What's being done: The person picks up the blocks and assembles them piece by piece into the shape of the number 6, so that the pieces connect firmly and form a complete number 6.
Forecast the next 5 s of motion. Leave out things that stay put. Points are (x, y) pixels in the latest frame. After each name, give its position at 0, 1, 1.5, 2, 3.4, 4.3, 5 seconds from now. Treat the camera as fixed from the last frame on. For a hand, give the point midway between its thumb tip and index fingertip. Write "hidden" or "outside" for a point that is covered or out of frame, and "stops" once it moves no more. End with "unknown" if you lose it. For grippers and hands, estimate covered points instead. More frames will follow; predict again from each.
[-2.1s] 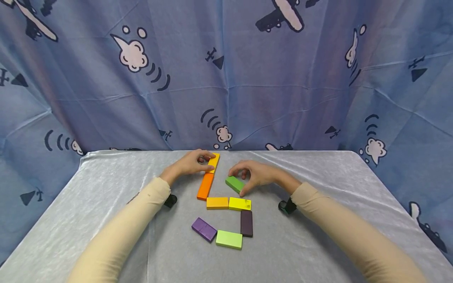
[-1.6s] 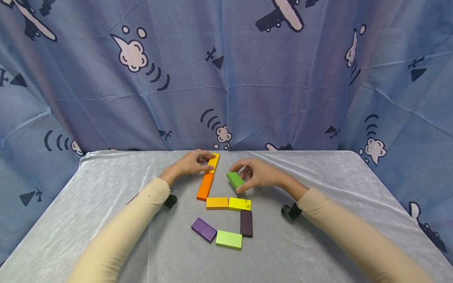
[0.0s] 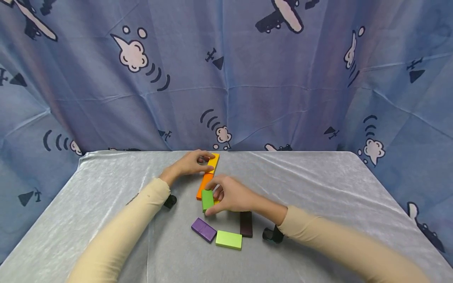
green block: (208, 201) (198, 206) (199, 205) (200, 203) (186, 214) stops
left hand: (221, 163) (221, 163) (221, 164) (220, 165) (220, 166) (217, 173) (219, 179)
right hand: (213, 202) (202, 207) (203, 206) (204, 204) (191, 215) (206, 206) (221, 202)

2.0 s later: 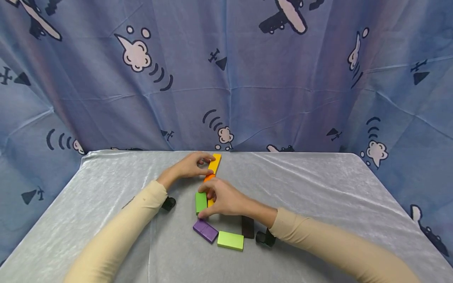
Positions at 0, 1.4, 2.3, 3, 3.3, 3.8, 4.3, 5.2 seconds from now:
green block: (202, 204) (188, 214) (188, 214) (188, 214) (188, 214) (188, 214) (188, 214) (191, 211)
left hand: (222, 166) (222, 166) (219, 173) (221, 180) (221, 184) (222, 180) (220, 178) (220, 177)
right hand: (206, 204) (193, 215) (208, 206) (223, 203) (226, 204) (223, 205) (204, 208) (195, 211)

